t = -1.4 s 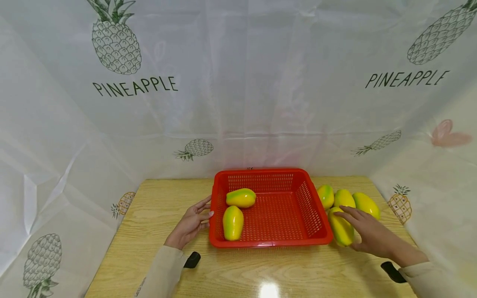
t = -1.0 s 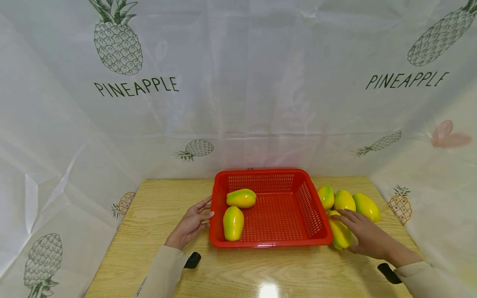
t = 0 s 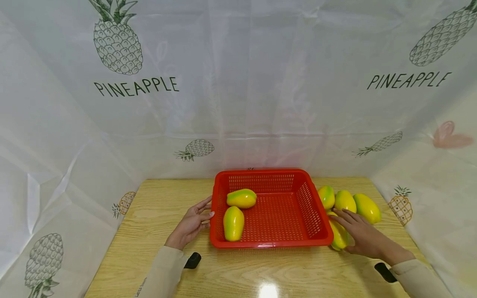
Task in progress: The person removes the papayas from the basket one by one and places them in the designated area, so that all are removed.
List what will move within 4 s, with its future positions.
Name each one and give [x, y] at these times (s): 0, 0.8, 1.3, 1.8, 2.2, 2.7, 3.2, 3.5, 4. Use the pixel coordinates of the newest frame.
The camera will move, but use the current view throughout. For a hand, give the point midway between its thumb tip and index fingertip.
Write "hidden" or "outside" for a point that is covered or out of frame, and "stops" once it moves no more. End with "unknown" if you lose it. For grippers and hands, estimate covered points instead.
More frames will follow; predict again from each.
right hand: [340, 238] [346, 228] [330, 209] [297, 202] [277, 202] [261, 204] [253, 203] [249, 203] [245, 205]

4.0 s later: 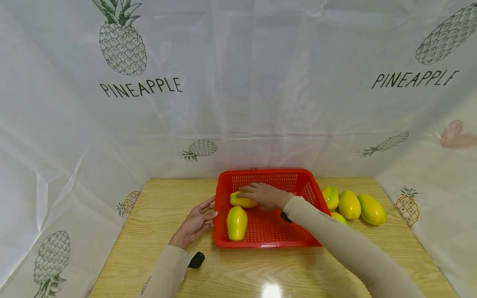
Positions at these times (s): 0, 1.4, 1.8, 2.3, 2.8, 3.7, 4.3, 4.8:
yellow-green papaya: [244, 199] [257, 205] [258, 206] [262, 202] [276, 192] [322, 193] [350, 204] [365, 217]
right hand: [249, 205] [256, 210] [257, 211] [261, 206] [275, 197] [322, 196] [350, 208] [367, 221]

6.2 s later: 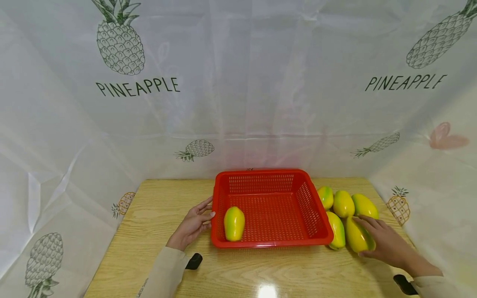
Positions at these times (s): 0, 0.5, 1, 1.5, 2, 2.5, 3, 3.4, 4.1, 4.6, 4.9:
yellow-green papaya: [234, 223] [234, 223] [234, 223] [234, 223] [234, 223] [234, 223] [234, 223] [234, 223] [237, 222] [238, 222] [243, 214]
right hand: [361, 243] [358, 242] [359, 237] [335, 213] [291, 202] [259, 210] [242, 220] [237, 227] [236, 229] [236, 227] [241, 220]

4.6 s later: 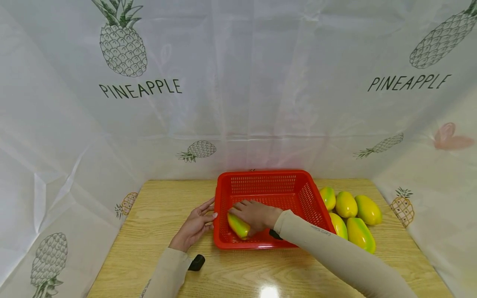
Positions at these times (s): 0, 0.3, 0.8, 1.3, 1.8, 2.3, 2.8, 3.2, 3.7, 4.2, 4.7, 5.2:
yellow-green papaya: [240, 223] [245, 214] [263, 202] [279, 199] [303, 197] [330, 203] [363, 216] [378, 224] [386, 233] [387, 240] [387, 244] [386, 244]
right hand: [238, 228] [243, 221] [262, 207] [280, 204] [307, 202] [334, 209] [367, 220] [384, 228] [392, 237] [392, 245] [391, 248] [388, 248]

